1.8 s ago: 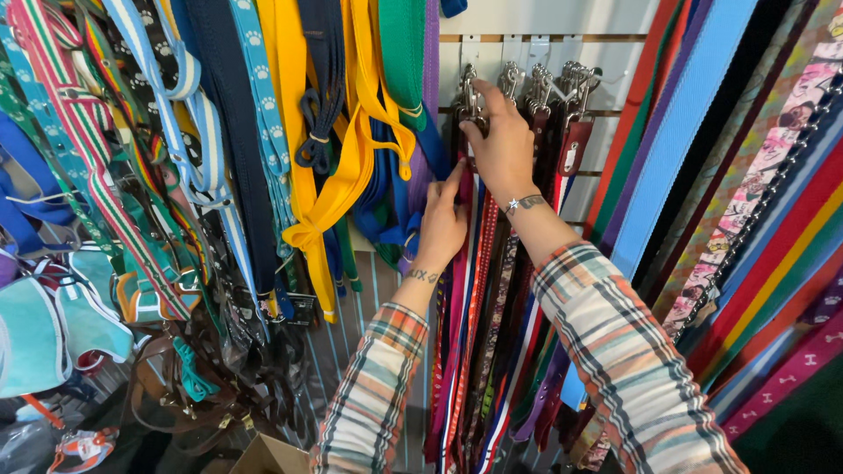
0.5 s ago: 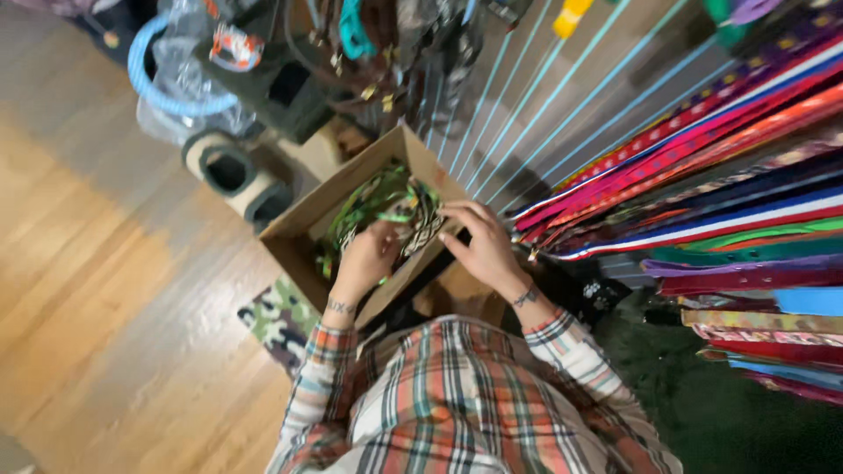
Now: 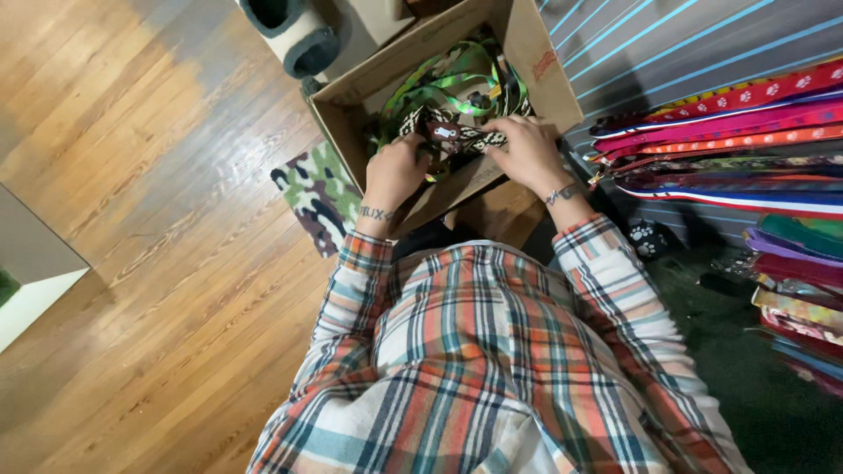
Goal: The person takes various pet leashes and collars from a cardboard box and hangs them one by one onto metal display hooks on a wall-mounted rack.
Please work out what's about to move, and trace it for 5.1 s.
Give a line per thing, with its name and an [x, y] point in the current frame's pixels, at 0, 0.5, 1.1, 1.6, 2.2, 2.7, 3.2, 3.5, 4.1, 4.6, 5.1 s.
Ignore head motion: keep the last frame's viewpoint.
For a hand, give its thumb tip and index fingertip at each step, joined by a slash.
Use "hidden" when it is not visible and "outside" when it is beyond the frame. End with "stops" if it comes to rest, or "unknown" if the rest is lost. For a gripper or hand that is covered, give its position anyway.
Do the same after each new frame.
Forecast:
black and cream diamond-patterned leash: [450, 133] [442, 133] [437, 141] [449, 135] [442, 128] [461, 116] [491, 122] [466, 99] [458, 98] [424, 103] [424, 93]
left hand: [429, 161]/[423, 145] [427, 166]/[418, 151] [435, 168]/[433, 147] [480, 164]/[461, 102] [439, 122]/[446, 117] [425, 121]/[435, 122] [469, 163]/[474, 161] [428, 117]/[431, 104] [423, 115]/[430, 100] [457, 127]/[443, 107] [434, 114]/[425, 92]
right hand: [488, 150]/[484, 129] [475, 150]/[473, 130] [467, 142]/[471, 143] [450, 127]/[448, 127] [488, 134]/[457, 107] [491, 83]/[483, 87] [483, 72]/[475, 75] [468, 91]/[459, 103] [507, 79]/[492, 69] [444, 95]/[436, 63] [474, 92]/[462, 74]

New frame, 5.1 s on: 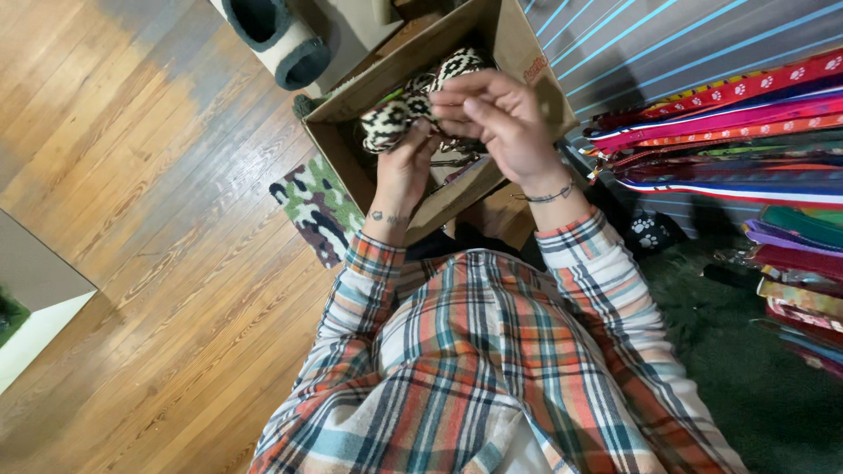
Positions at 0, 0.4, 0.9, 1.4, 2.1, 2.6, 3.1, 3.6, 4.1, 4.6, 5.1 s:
black and cream diamond-patterned leash: [415, 105] [429, 115] [524, 174] [616, 210] outside outside hidden outside outside outside [669, 141]
left hand: [426, 126]/[417, 104] [422, 143]/[423, 123] [518, 218]/[530, 205] [614, 225]/[647, 211] outside outside unknown
right hand: [462, 104]/[449, 86] [462, 124]/[446, 131] [511, 117]/[504, 100] [683, 205]/[671, 160] outside unknown

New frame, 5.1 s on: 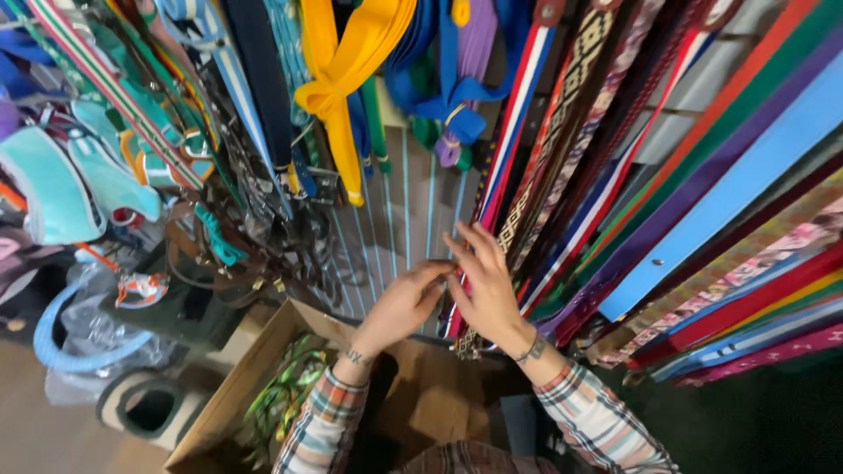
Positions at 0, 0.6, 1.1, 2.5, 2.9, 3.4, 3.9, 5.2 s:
lime leash with multicolored spots: [283, 392] [283, 392] [283, 392] [295, 386] [286, 398] [268, 410] [270, 408] [248, 379]
left hand: [441, 286]/[459, 262] [310, 401]/[313, 384] [312, 425]/[314, 414] [261, 399]/[266, 400] [255, 410]/[262, 418] [225, 428]/[237, 405] [296, 405]/[294, 402] [236, 404]/[248, 386]
right hand: [451, 275]/[443, 236] [346, 381]/[330, 361] [339, 404]/[331, 391] [297, 421]/[289, 406] [270, 407]/[267, 397] [306, 415]/[297, 417] [282, 396]/[284, 391] [268, 380]/[263, 386]

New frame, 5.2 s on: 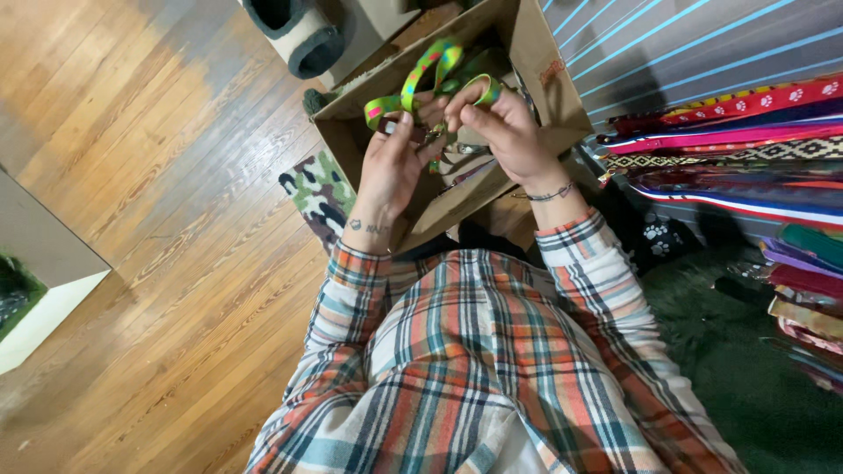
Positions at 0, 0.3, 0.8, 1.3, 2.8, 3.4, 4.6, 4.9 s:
lime leash with multicolored spots: [428, 82] [452, 96] [454, 89] [634, 154] outside outside outside outside
left hand: [410, 113]/[428, 95] [468, 138]/[464, 117] [478, 118]/[483, 85] [690, 224]/[726, 190] unknown
right hand: [459, 109]/[446, 109] [460, 100]/[452, 95] [512, 137]/[520, 110] [741, 193]/[760, 180] unknown

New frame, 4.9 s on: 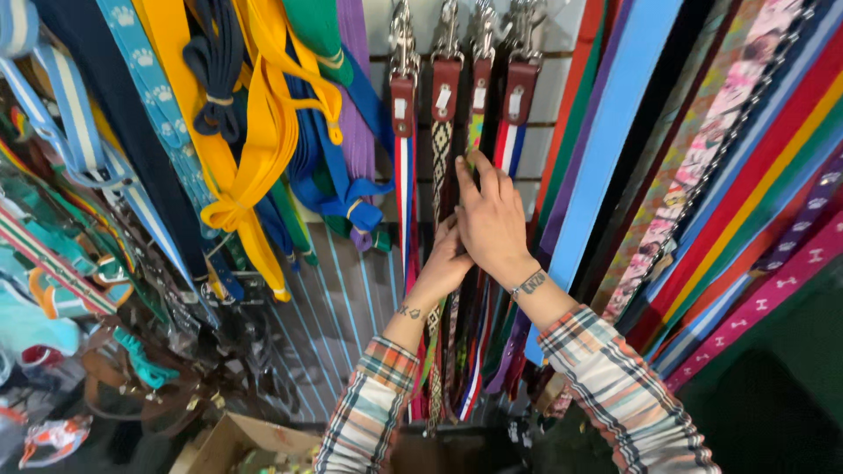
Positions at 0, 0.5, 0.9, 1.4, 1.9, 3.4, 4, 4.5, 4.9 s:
lime leash with multicolored spots: [469, 224] [425, 391] stops
shiny green leash with yellow tag: outside outside outside outside outside outside [204, 468] outside outside
left hand: [483, 249]/[476, 215] [366, 432]/[371, 405] outside outside outside outside outside outside outside
right hand: [461, 209]/[460, 160] [376, 392]/[367, 354] outside/[277, 468] outside outside outside outside outside outside

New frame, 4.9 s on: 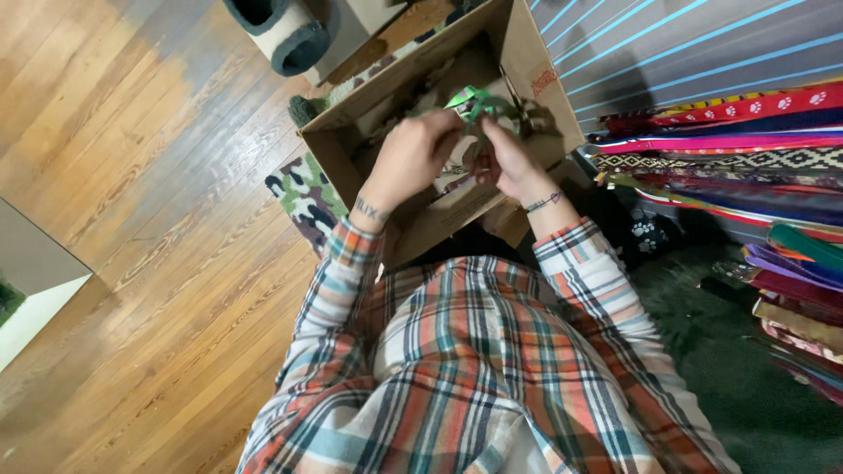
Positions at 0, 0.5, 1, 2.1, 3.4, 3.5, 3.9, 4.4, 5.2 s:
shiny green leash with yellow tag: [474, 105] [491, 124] [458, 123] [429, 111] [611, 200] [663, 226] outside outside outside
left hand: [458, 135]/[464, 130] [425, 138]/[456, 134] [476, 177]/[472, 127] [429, 126]/[419, 88] [585, 213]/[595, 182] [606, 233]/[623, 209] [729, 316]/[717, 265] outside unknown
right hand: [480, 116]/[469, 135] [447, 155]/[442, 151] [439, 201]/[450, 197] [479, 124]/[463, 121] [634, 176]/[651, 152] [684, 201]/[712, 180] outside outside unknown

